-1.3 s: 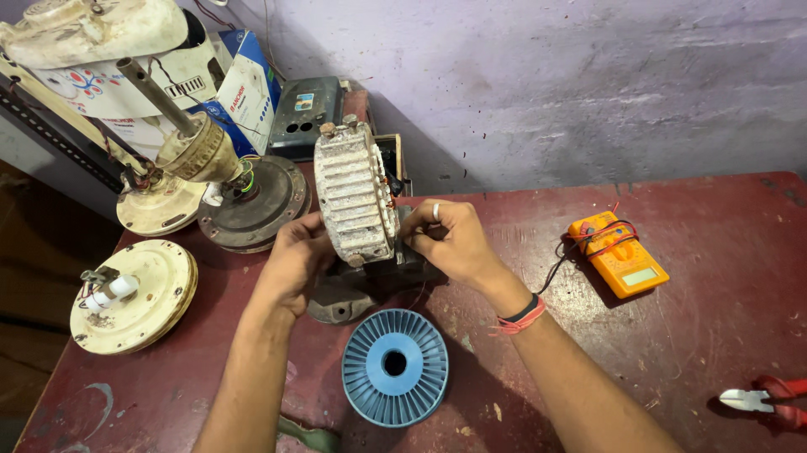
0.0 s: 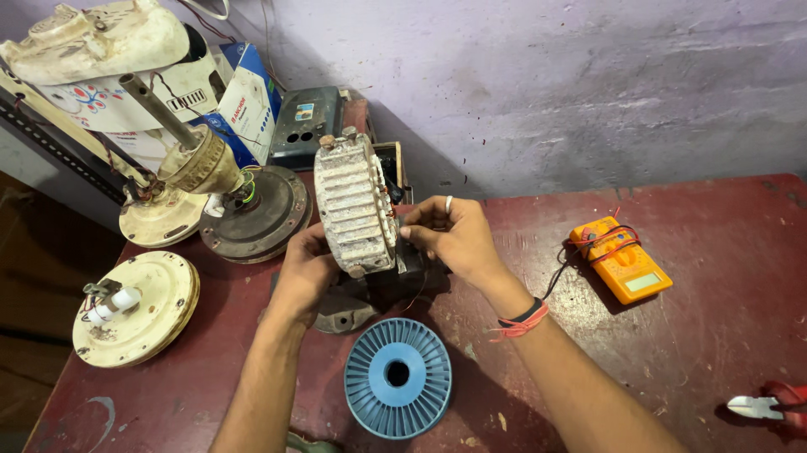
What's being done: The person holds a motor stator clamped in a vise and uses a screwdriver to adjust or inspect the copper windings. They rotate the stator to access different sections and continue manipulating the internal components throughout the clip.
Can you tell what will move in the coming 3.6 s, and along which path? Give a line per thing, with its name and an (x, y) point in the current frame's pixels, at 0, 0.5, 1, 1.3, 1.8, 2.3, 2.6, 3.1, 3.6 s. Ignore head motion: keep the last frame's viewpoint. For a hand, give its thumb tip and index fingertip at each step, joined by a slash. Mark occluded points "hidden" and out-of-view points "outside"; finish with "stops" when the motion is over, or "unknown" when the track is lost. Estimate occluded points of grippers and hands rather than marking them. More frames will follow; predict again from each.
thin copper wire: (417, 289) (415, 292) (412, 290) (413, 290) (408, 287) (411, 286) (410, 285) (407, 290) (402, 295)
left hand: (355, 251)/(361, 225) (350, 238)/(360, 230) (352, 235)/(355, 225) (359, 243)/(357, 228) (360, 249)/(357, 231) (350, 255)/(357, 243) (352, 258)/(360, 244) (344, 253)/(352, 236) (337, 262)/(344, 238)
right hand: (406, 230)/(408, 223) (399, 225)/(396, 219) (408, 231)/(406, 224) (411, 234)/(404, 222) (411, 236)/(401, 224) (418, 247)/(402, 227) (405, 250)/(403, 234) (402, 251)/(400, 237) (397, 256)/(398, 244)

